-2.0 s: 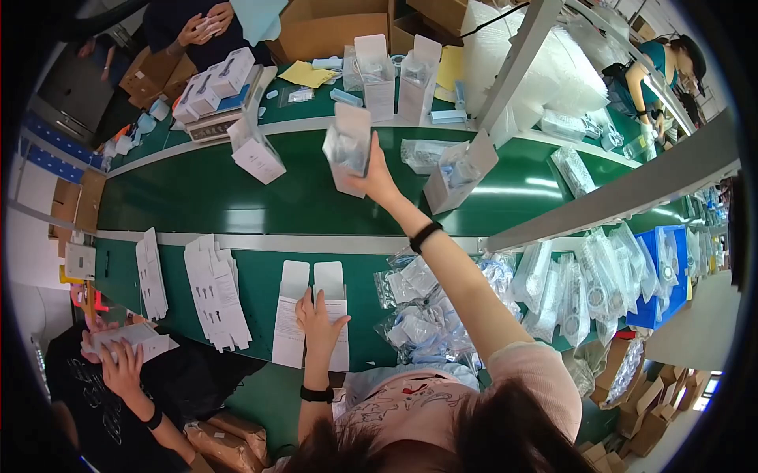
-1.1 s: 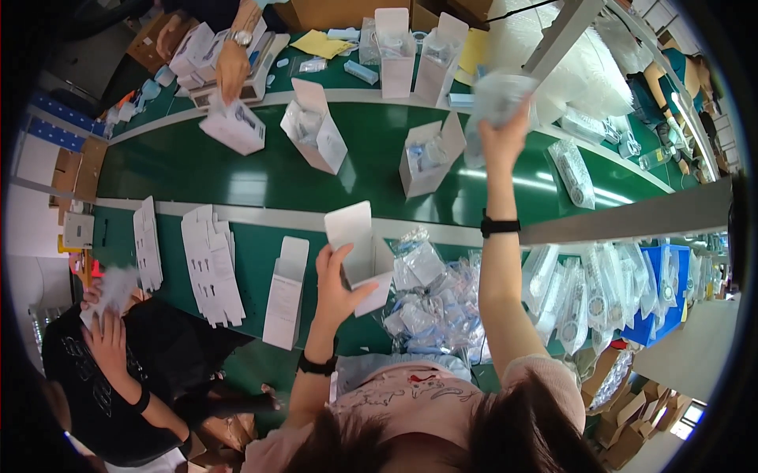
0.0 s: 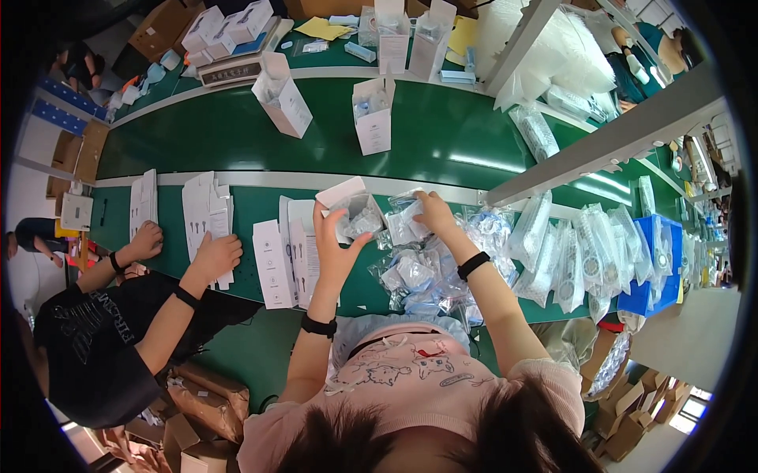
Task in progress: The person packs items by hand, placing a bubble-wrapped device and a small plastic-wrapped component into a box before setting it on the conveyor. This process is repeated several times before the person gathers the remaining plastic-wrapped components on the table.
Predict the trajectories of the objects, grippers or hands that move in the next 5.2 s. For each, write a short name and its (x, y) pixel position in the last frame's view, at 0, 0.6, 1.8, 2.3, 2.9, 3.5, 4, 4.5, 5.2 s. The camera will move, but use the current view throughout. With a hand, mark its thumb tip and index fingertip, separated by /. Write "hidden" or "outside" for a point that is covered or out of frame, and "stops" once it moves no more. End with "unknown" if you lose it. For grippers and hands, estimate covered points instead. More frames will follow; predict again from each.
white carton box: (352, 213) (353, 211) (332, 212) (416, 63) (324, 73) stops
white carton box: (302, 251) (302, 251) (302, 251) (302, 241) (352, 250) (369, 211) (354, 235) (341, 241) (348, 234)
bubble-wrapped device: (534, 132) (534, 132) (534, 132) (534, 132) (449, 114) (419, 165) (359, 245) (345, 249) hidden
small plastic-wrapped component: (406, 220) (345, 223) (339, 221) (417, 75) (398, 65) stops
small plastic-wrapped component: hidden hidden hidden hidden hidden hidden (398, 229) (410, 210) (349, 237)
left hand: (369, 234)/(342, 216) (343, 212)/(334, 213) (324, 216)/(318, 218) (332, 271)/(313, 239) (356, 252)/(324, 222) (384, 248)/(360, 214) (369, 258)/(335, 236) (342, 244)/(331, 242) (328, 227)/(321, 226)
right hand: (419, 211)/(421, 197) (369, 226)/(367, 219) (368, 250)/(360, 219) (405, 117)/(436, 76) (445, 130)/(456, 94) (419, 169)/(460, 152) (405, 216)/(405, 198) (417, 214)/(424, 200) (373, 260)/(368, 220)

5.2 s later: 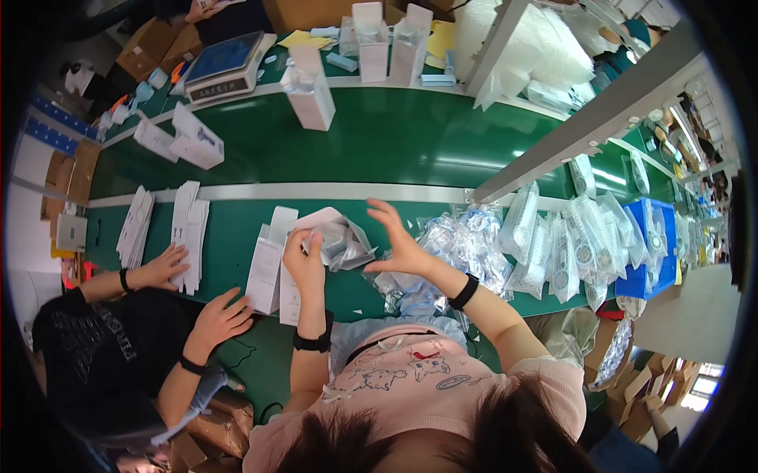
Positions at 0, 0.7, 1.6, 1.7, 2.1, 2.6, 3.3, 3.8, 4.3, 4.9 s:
white carton box: (338, 240) (199, 122) stops
white carton box: (291, 293) (325, 259) (378, 254) (387, 253) (388, 252) (384, 228) (353, 219) (356, 215) (350, 218) (347, 219)
bubble-wrapped device: (519, 221) (519, 221) (523, 233) (510, 235) (470, 232) (434, 190) (362, 223) (365, 218) hidden hidden
small plastic-wrapped component: (338, 242) (371, 103) (371, 103) (371, 103) (371, 103) (371, 103) hidden hidden hidden hidden
small plastic-wrapped component: hidden hidden hidden hidden hidden hidden (482, 215) (456, 208) (343, 235) (345, 233)
left hand: (319, 236)/(311, 236) (338, 277)/(325, 238) (347, 237)/(338, 221) (351, 234)/(338, 217) (397, 244)/(397, 224) (389, 259)/(366, 217) (369, 247)/(328, 225) (366, 232)/(355, 223) (343, 223)/(337, 220) (342, 224)/(337, 219)
right hand: (365, 265)/(357, 226) (414, 156)/(433, 123) (537, 231)/(558, 203) (524, 229)/(545, 199) (499, 219)/(515, 192) (465, 186)/(483, 176) (479, 222)/(477, 211) (454, 199)/(461, 192) (370, 231)/(354, 221) (373, 240)/(364, 234)

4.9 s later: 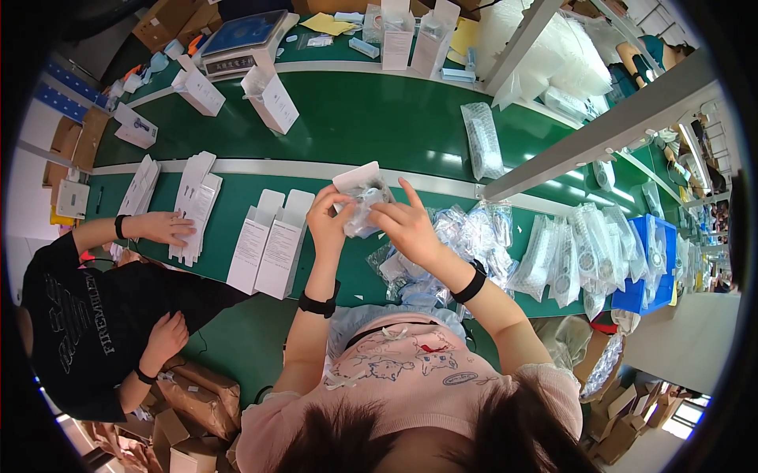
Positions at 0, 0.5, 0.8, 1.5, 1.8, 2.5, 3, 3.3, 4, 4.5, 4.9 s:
white carton box: (362, 199) (360, 197) (363, 198) (358, 192) (392, 146) (435, 61) stops
white carton box: (282, 245) (282, 245) (282, 245) (282, 245) (300, 236) (353, 240) (353, 196) (382, 206) (392, 193) stops
bubble-wrapped device: (481, 141) (481, 141) (481, 141) (481, 141) (481, 141) (481, 141) (384, 64) (427, 129) (406, 205) (407, 196) hidden
small plastic-wrapped component: (365, 209) (360, 210) (374, 190) (368, 198) (400, 145) (431, 52) stops
small plastic-wrapped component: hidden hidden hidden hidden hidden hidden hidden hidden (502, 214) (502, 200) (409, 197)
left hand: (353, 205)/(349, 200) (348, 205)/(344, 199) (349, 206)/(346, 199) (322, 216)/(304, 194) (315, 264)/(328, 239) (364, 261)/(349, 224) (360, 237)/(336, 191) (386, 235)/(351, 194) (392, 224)/(362, 194) (381, 203)/(373, 197) (381, 195)/(373, 189)
right hand: (384, 224)/(375, 217) (371, 236)/(365, 214) (390, 210)/(393, 190) (383, 233)/(375, 200) (393, 200)/(402, 152) (425, 144)/(446, 146) (397, 109)/(417, 72) (426, 148)/(449, 132) (496, 221)/(505, 210) (483, 207)/(498, 176) (404, 217)/(399, 201)

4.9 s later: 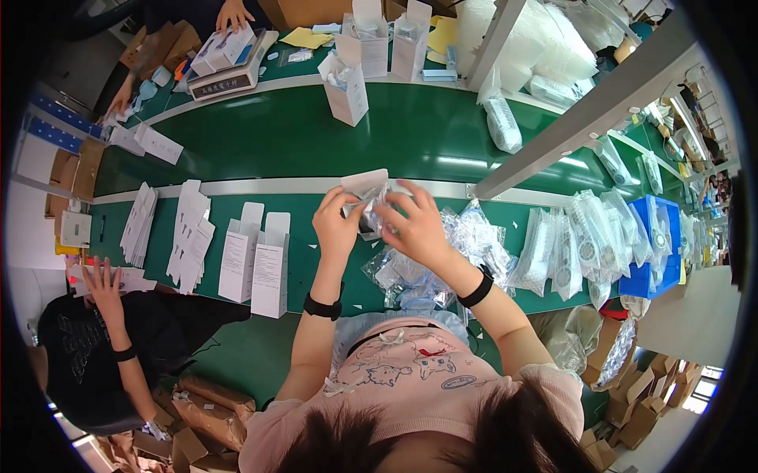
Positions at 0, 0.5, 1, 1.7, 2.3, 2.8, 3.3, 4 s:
white carton box: (367, 203) (366, 198) (362, 199) (388, 61) (250, 123) stops
white carton box: (270, 267) (270, 267) (270, 267) (370, 257) (368, 208) (375, 213) (382, 203) (373, 208)
bubble-wrapped device: (501, 122) (501, 122) (501, 122) (501, 122) (428, 96) (415, 145) (404, 213) (381, 220)
small plastic-wrapped component: (377, 209) (372, 205) (367, 201) (389, 85) (360, 84) stops
left hand: (363, 206)/(354, 201) (360, 207)/(351, 203) (347, 215)/(337, 201) (381, 274)/(363, 236) (371, 249)/(350, 201) (384, 240)/(355, 213) (389, 236)/(356, 219) (367, 219)/(356, 217)
right hand: (387, 227)/(378, 211) (386, 245)/(383, 221) (383, 253)/(368, 228) (384, 130)/(405, 92) (424, 119)/(435, 90) (420, 163)/(444, 147) (410, 229)/(409, 207) (486, 212)/(483, 195)

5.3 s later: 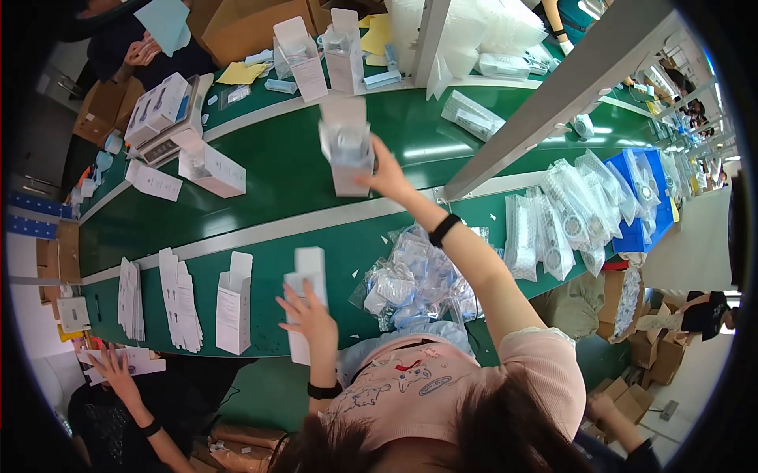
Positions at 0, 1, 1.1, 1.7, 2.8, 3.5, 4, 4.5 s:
white carton box: (347, 147) (184, 212) stops
white carton box: (307, 305) (340, 272) (339, 272) (349, 260) (326, 262) (318, 270) (317, 269) (310, 245)
white carton box: hidden hidden hidden hidden hidden (192, 329) (192, 329) (289, 307)
bubble-wrapped device: (520, 236) (505, 232) (504, 232) (499, 224) (333, 265) (328, 271) hidden hidden
small plastic-wrapped component: (348, 147) (317, 123) (317, 123) (317, 123) hidden hidden hidden hidden
small plastic-wrapped component: hidden hidden hidden hidden (397, 258) (380, 263) (304, 293) (300, 250)
left hand: (315, 311)/(296, 284) (349, 282)/(312, 247) (352, 281)/(315, 247) (365, 275)/(327, 257) (352, 277)/(311, 263) (317, 256)/(307, 260) (316, 254)/(309, 257) (303, 295)/(271, 279)
right hand: (348, 186)/(353, 138) (500, 218)/(512, 196) (501, 218)/(513, 196) (507, 211)/(514, 190) (406, 251)/(403, 240) (426, 240)/(415, 231) (340, 278)/(331, 262) (342, 271)/(328, 231)

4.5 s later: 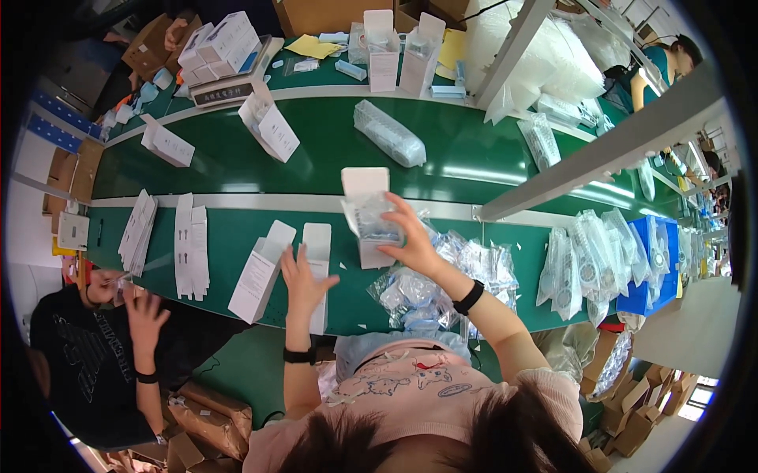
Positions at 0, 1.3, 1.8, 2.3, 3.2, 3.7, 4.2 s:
white carton box: (372, 219) (422, 98) stops
white carton box: (313, 278) (344, 236) (367, 238) (373, 227) (368, 222) (370, 220) (368, 214)
white carton box: hidden hidden hidden hidden (221, 267) (221, 267) (305, 282)
bubble-wrapped device: (388, 132) (370, 139) (369, 194) (379, 236) hidden hidden hidden
small plastic-wrapped component: (372, 216) (408, 97) (408, 97) (408, 97) (408, 97) hidden hidden
small plastic-wrapped component: hidden hidden hidden (411, 226) (368, 225) (372, 224) (374, 217)
left hand: (327, 271)/(302, 246) (358, 260)/(330, 230) (387, 255)/(366, 235) (378, 245)/(355, 229) (361, 227)/(350, 228) (356, 222)/(346, 222) (330, 295)/(319, 262)
right hand: (378, 257)/(379, 215) (369, 156)/(381, 93) (380, 226)/(390, 190) (418, 234)/(416, 217) (388, 247)/(380, 237) (391, 258)/(381, 244) (378, 245)/(386, 188)

